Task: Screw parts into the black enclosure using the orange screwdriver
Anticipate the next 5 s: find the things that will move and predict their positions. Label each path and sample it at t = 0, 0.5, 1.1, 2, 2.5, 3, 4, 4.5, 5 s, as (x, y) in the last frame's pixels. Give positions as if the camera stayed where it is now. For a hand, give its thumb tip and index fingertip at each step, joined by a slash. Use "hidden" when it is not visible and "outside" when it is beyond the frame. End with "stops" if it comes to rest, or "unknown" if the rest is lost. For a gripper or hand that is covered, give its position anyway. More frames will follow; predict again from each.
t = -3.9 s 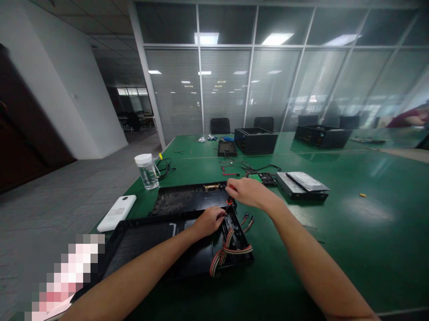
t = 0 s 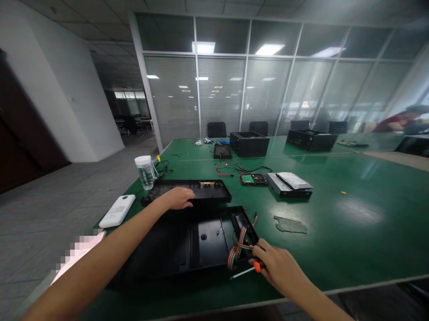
orange-handled screwdriver: (257, 267) (250, 230) (244, 202) (245, 200) (241, 185) (235, 205) (233, 205) (225, 201) (224, 201)
black enclosure panel with ribbon cables: (188, 246) (182, 224) (177, 201) stops
black enclosure panel with small gold circuit board: (189, 192) (182, 230) (182, 245) stops
left hand: (192, 206)/(191, 204) (183, 263)/(179, 264) (195, 267)/(191, 258) (222, 217)/(224, 220) (221, 219)/(223, 219) (221, 219)/(223, 213) stops

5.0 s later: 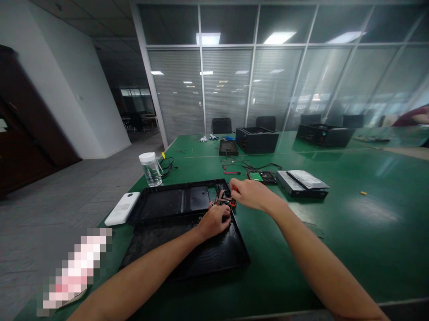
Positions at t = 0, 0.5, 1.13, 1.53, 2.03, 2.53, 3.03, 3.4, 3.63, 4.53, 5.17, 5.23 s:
orange-handled screwdriver: (233, 202) (235, 204) (280, 175) (259, 309) (236, 241) (245, 205) (245, 202) (238, 204) (238, 205) (245, 200) stops
black enclosure panel with ribbon cables: (182, 202) (182, 202) (182, 202) (182, 200) (179, 206) (178, 247) (180, 243) stops
black enclosure panel with small gold circuit board: (186, 247) (186, 247) (186, 247) (186, 257) (185, 234) (191, 197) stops
left hand: (229, 221)/(232, 214) (229, 221)/(231, 214) (233, 227)/(234, 221) (199, 216)/(198, 207) (196, 226)/(195, 222) (190, 296)/(192, 290) (201, 246)/(204, 233) (204, 218)/(207, 216) (204, 214)/(206, 217) (228, 212)/(233, 211) stops
right hand: (229, 191)/(236, 192) (232, 189)/(240, 194) (272, 188)/(271, 187) (266, 300)/(254, 290) (240, 244)/(236, 237) (251, 206)/(245, 199) (243, 205)/(245, 210) (238, 209)/(240, 212) (238, 209)/(240, 211) (244, 203)/(246, 209) stops

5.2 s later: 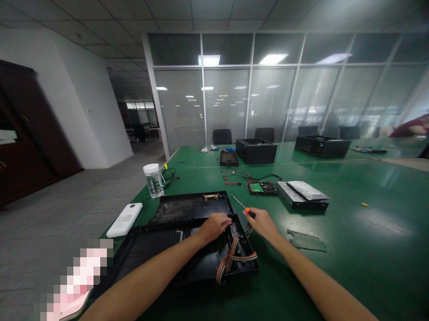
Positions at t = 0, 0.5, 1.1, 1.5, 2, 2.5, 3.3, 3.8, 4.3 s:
orange-handled screwdriver: (247, 210) (255, 197) (246, 213) (246, 213) (234, 211) (231, 209) (232, 210) (261, 196) (271, 214)
left hand: (231, 224)/(233, 224) (229, 227)/(231, 229) (229, 227)/(233, 227) (229, 227)/(233, 227) (228, 227)/(231, 228) (227, 227)/(231, 228) (228, 227)/(231, 228) (229, 225)/(232, 226) (206, 234)/(206, 234)
right hand: (246, 213)/(249, 220) (263, 204)/(263, 199) (256, 206)/(256, 205) (254, 207)/(255, 205) (232, 205)/(240, 203) (227, 198)/(235, 198) (229, 197)/(238, 200) (272, 198)/(267, 197) (257, 211)/(260, 224)

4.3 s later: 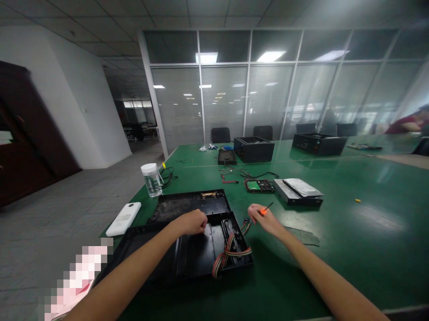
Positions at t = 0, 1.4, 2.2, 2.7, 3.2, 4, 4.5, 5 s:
orange-handled screwdriver: (264, 210) hidden (250, 218) (251, 214) (251, 214) (252, 214) (252, 199) (245, 210)
black enclosure panel with ribbon cables: (177, 251) (183, 205) stops
black enclosure panel with small gold circuit board: (190, 205) (185, 247) (187, 251) (184, 248) stops
left hand: (203, 231)/(203, 231) (197, 285)/(196, 282) (202, 270)/(204, 259) (218, 229)/(218, 231) (217, 229)/(217, 231) (229, 223)/(226, 224) (228, 225)/(228, 228) (227, 226)/(226, 224)
right hand: (251, 208)/(254, 220) (234, 222)/(226, 219) (243, 216)/(245, 219) (245, 213)/(246, 218) (244, 213)/(245, 218) (245, 213)/(246, 219) (251, 206)/(254, 201) (254, 199)/(255, 204)

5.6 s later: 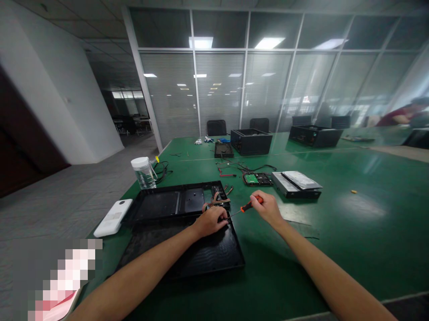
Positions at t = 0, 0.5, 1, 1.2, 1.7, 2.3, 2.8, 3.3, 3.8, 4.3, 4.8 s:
orange-handled screwdriver: (244, 209) (244, 208) (239, 209) (230, 205) (231, 202) (231, 204) (241, 204) (289, 192) (245, 291) (244, 258) (243, 227)
black enclosure panel with ribbon cables: (175, 203) (175, 203) (175, 203) (175, 203) (175, 203) (175, 203) (175, 203) (175, 203) (175, 202) (172, 206) (180, 250)
black enclosure panel with small gold circuit board: (180, 250) (180, 250) (180, 250) (180, 250) (180, 250) (180, 250) (180, 250) (180, 250) (177, 254) (185, 249) (190, 199)
left hand: (227, 223)/(226, 219) (227, 223)/(227, 219) (227, 223)/(226, 219) (227, 224)/(226, 219) (227, 224)/(226, 219) (226, 224)/(226, 219) (227, 223)/(226, 220) (231, 235)/(229, 229) (200, 213)/(195, 209) (195, 220)/(194, 217) (196, 287)/(194, 284)
right hand: (252, 198)/(252, 202) (252, 198)/(252, 202) (240, 201)/(248, 204) (227, 197)/(233, 197) (227, 189)/(235, 192) (226, 194)/(234, 194) (244, 194)/(247, 199) (272, 185)/(274, 189) (247, 285)/(242, 278) (250, 260)/(246, 258) (245, 211)/(238, 200)

